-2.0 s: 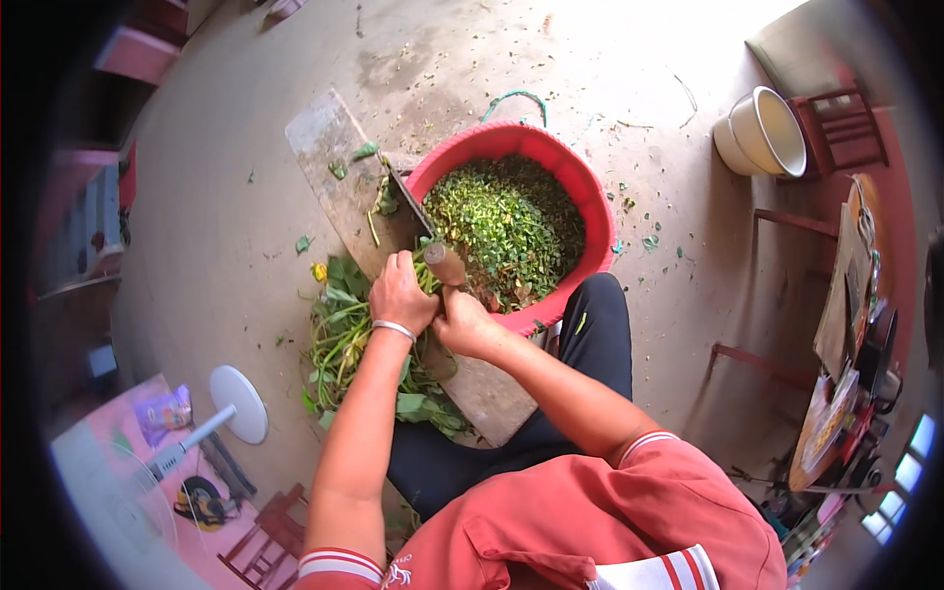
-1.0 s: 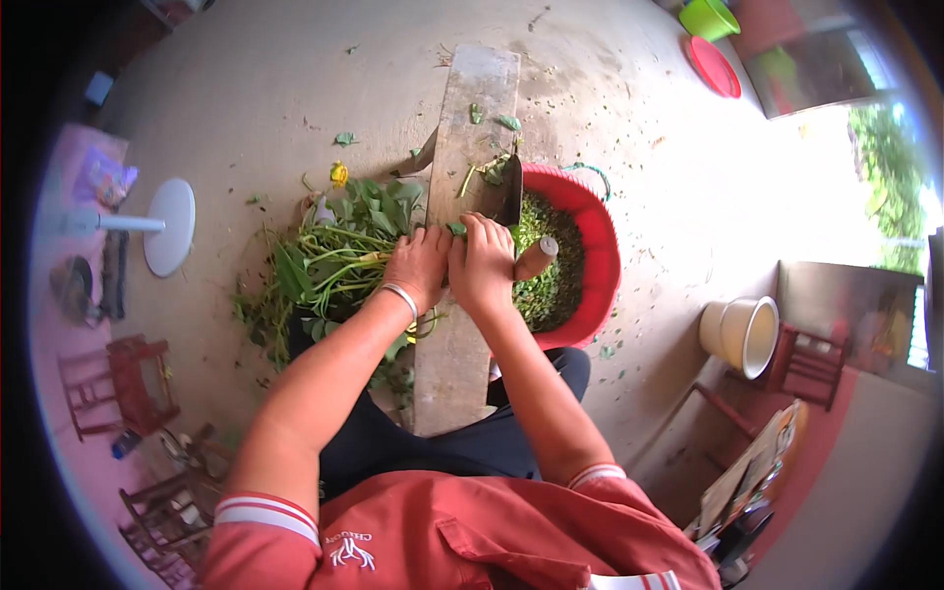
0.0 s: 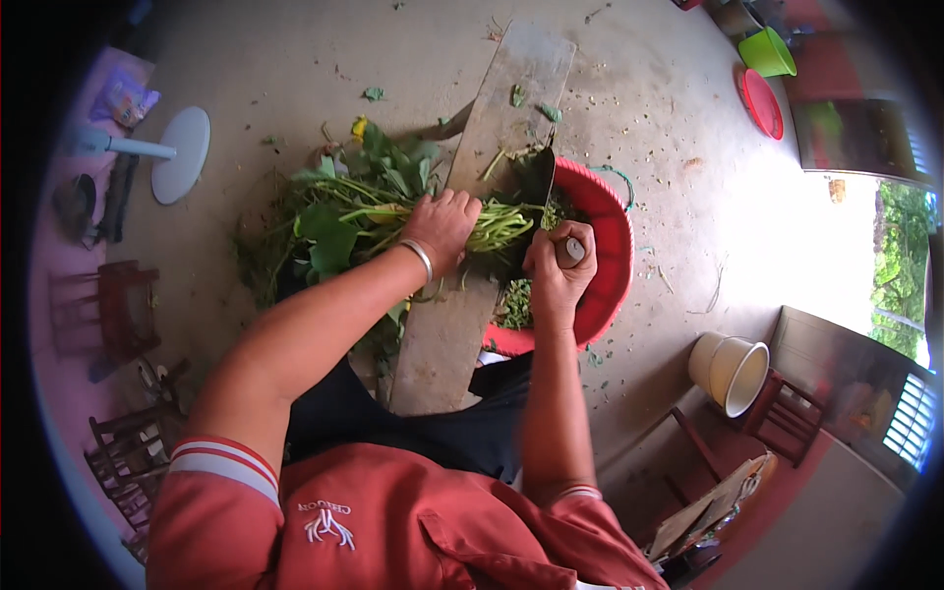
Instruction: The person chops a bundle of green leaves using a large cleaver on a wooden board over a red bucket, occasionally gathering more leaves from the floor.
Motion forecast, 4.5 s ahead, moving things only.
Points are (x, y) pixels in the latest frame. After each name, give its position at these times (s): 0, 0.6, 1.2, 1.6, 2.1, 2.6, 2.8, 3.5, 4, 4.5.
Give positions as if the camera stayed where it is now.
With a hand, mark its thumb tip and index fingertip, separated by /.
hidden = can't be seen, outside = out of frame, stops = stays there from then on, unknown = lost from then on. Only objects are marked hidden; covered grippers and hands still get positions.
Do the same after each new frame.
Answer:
large dark cleaver with wooden handle: (543, 204) (555, 209) (571, 188) (543, 204) (549, 199) (570, 181) (565, 180) (557, 157) (547, 176) (558, 193)
bundle of leafy green vines: (376, 218) (380, 223) (383, 220) (374, 221) (370, 216) (362, 208) (378, 211) (388, 207) (388, 204) (385, 196)
left hand: (455, 241)/(467, 213) (454, 241)/(467, 223) (460, 250)/(474, 223) (454, 254)/(470, 228) (479, 239)/(479, 229) (464, 256)/(471, 243) (464, 242)/(474, 220) (462, 240)/(475, 210) (460, 242)/(473, 214) (467, 212)/(470, 207)
right hand: (554, 198)/(575, 199) (593, 160)/(609, 150) (613, 96)/(616, 98) (570, 192)/(581, 195) (586, 168)/(589, 172) (611, 95)/(608, 97) (597, 92)/(603, 97) (586, 74)/(588, 83) (577, 94)/(581, 98) (481, 250)/(506, 232)

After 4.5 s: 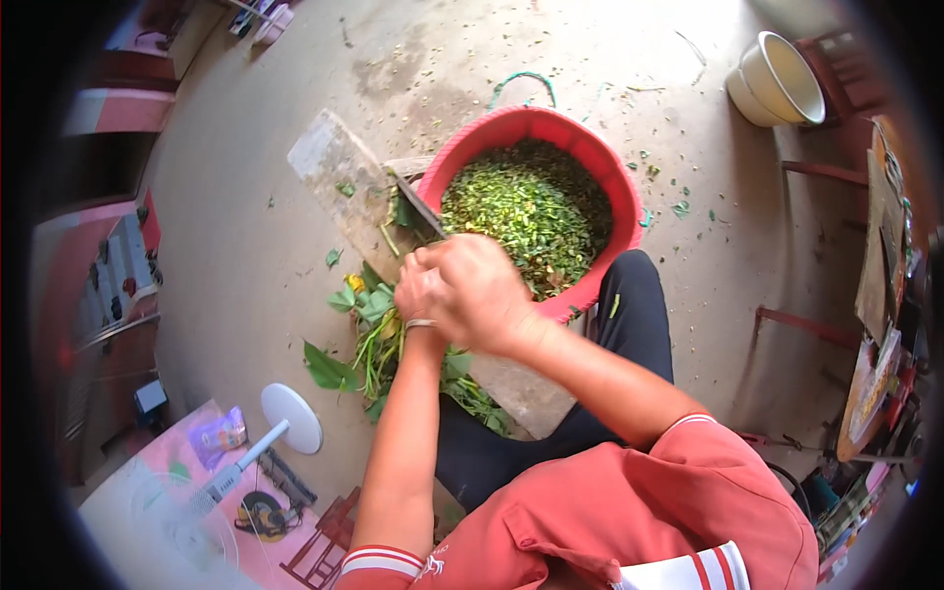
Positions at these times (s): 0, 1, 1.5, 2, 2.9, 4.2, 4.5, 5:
large dark cleaver with wooden handle: (422, 212) (434, 229) (401, 185) (460, 250) (399, 180) (403, 187) (385, 194) (397, 199)
left hand: (433, 269)/(434, 262) (443, 289)/(422, 274) (458, 311)/(430, 284) (453, 302)/(422, 282) (455, 305)/(428, 276) (456, 295)/(432, 268) (452, 274)/(430, 259) (449, 277)/(429, 253)
right hand: (436, 305)/(430, 278) (414, 325)/(401, 311) (308, 139)/(308, 135) (372, 201)/(383, 207) (310, 132)/(322, 134) (316, 137)/(329, 140) (366, 215)/(379, 223) (306, 145)/(318, 148)

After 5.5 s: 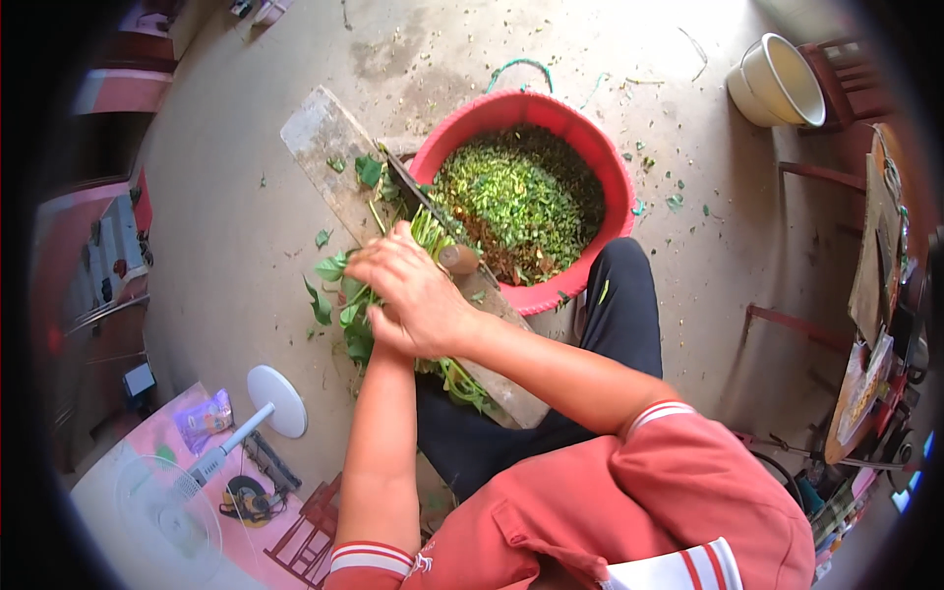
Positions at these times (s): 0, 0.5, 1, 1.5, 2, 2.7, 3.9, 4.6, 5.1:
large dark cleaver with wooden handle: (428, 208) (428, 208) (428, 208) (428, 193) (419, 167) (412, 208) (418, 146) (419, 156) (420, 198)
bundle of leafy green vines: (363, 307) (366, 316) (375, 313) (382, 310) (386, 302) (390, 311) (382, 307) stops
left hand: (434, 258)/(407, 236) (437, 277)/(401, 237) (441, 269)/(418, 248) (440, 272)/(421, 241) (437, 257)/(420, 229) (440, 264)/(425, 237) (447, 269)/(441, 238) (447, 259)/(438, 231) (444, 253)/(439, 228)
right hand: (383, 302)/(367, 262) (391, 268)/(390, 229) (403, 285)/(378, 257) (407, 147)/(422, 143) (349, 101)/(356, 93) (356, 135)/(368, 129) (328, 78)/(340, 76) (330, 86)/(344, 84) (382, 135)/(393, 133)

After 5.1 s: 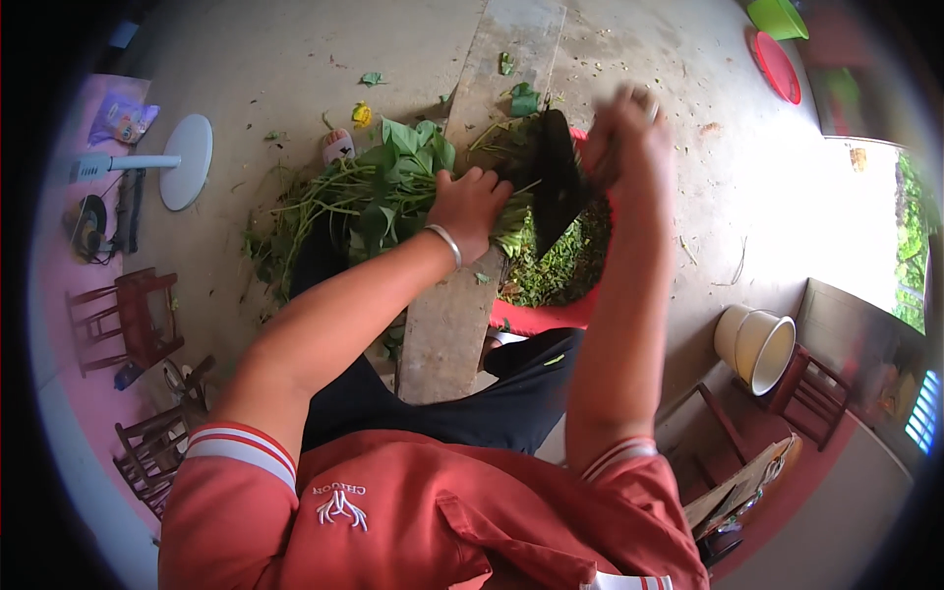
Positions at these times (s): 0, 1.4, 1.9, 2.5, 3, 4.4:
large dark cleaver with wooden handle: (558, 180) (530, 180) (576, 155) (568, 170) (539, 179) (549, 182)
left hand: (482, 213)/(501, 193) (451, 229)/(469, 184) (453, 234)/(477, 194) (460, 233)/(481, 198) (459, 228)/(481, 199) (477, 227)/(495, 202)
right hand: (594, 112)/(601, 123) (513, 237)/(544, 213) (608, 39)/(612, 38) (611, 76)/(611, 78) (578, 144)/(573, 148) (593, 112)/(588, 115)

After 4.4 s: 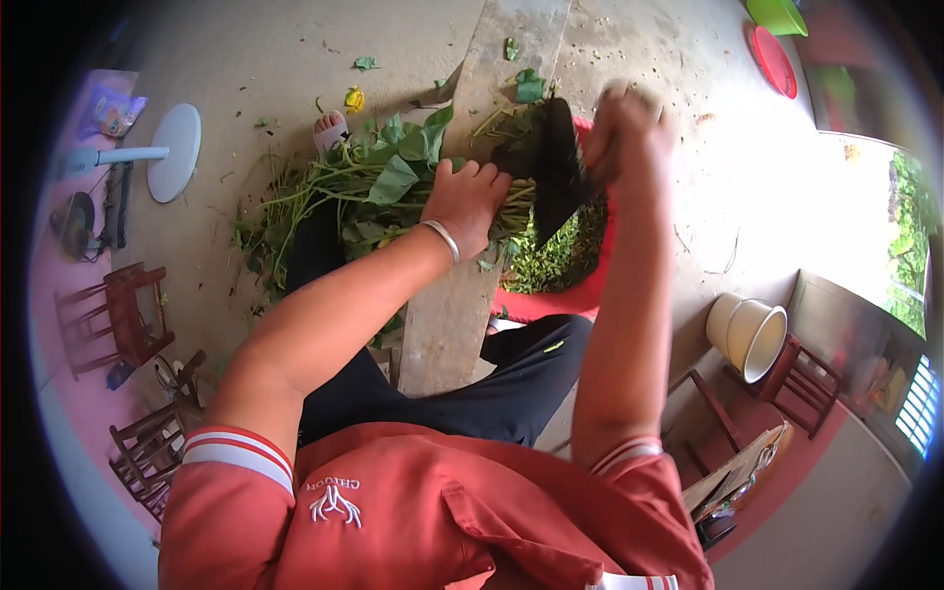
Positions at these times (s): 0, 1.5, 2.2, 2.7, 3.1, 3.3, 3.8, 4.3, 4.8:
large dark cleaver with wooden handle: (558, 170) (546, 175) (531, 200) stops
bundle of leafy green vines: (389, 192) (394, 180) (384, 189) (384, 196) (368, 200) (370, 199) (393, 193) (388, 194) (382, 193)
left hand: (477, 214)/(496, 189) (483, 207)/(500, 182) (500, 211)/(510, 182) (500, 210)/(511, 182) (521, 199)/(526, 189) (528, 195)/(531, 179) (512, 214)/(518, 177) (506, 216)/(522, 171) (505, 218)/(519, 169)
right hand: (602, 101)/(597, 104) (588, 203)/(580, 189) (530, 197)/(535, 187) (550, 210)/(547, 189) (545, 193)/(549, 183) (564, 174)/(558, 162) (555, 216)/(551, 191) (549, 196)/(554, 187) (633, 193)/(634, 189)

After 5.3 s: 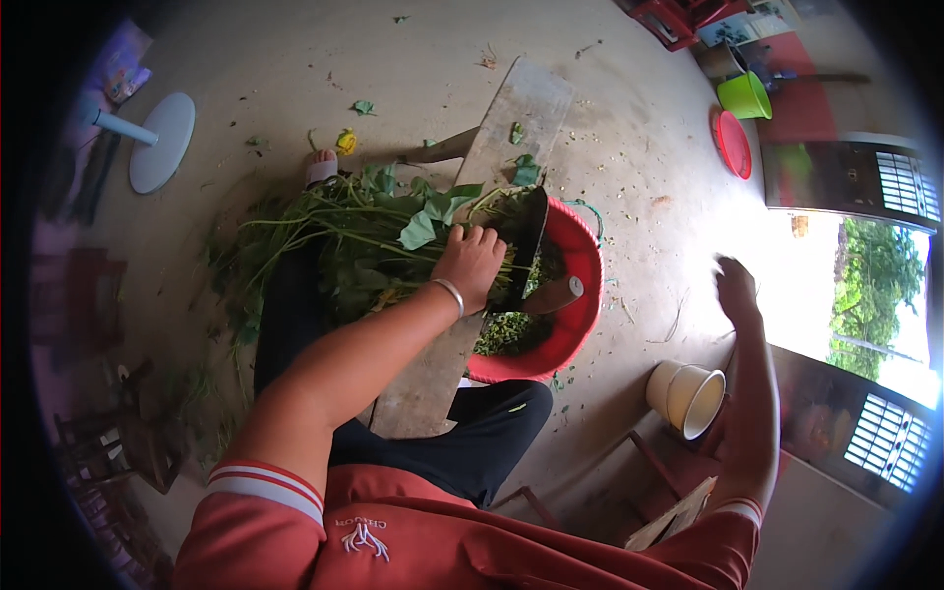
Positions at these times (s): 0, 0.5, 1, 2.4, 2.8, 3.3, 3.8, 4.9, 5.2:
large dark cleaver with wooden handle: (528, 254) (528, 254) (528, 254) (536, 200) (529, 254) (554, 216) (541, 233) (544, 215) (548, 208)
bundle of leafy green vines: (376, 243) (379, 247) (389, 222) (387, 223) (386, 226) (389, 221) (390, 223) (368, 226) (373, 237)
left hand: (479, 279)/(492, 253) (488, 276)/(495, 241) (471, 232)/(477, 215) (438, 275)/(461, 232) (439, 276)/(463, 240) (454, 267)/(472, 232) (474, 261)/(474, 231) (416, 270)/(449, 223) (417, 284)/(449, 240)
right hand: (715, 277)/(717, 261) (511, 230)/(496, 224) (448, 224)/(472, 204) (577, 118)/(571, 129) (558, 176)/(547, 187) (541, 222)/(533, 225) (509, 250)/(523, 240) (531, 234)/(535, 230) (591, 126)/(586, 136)

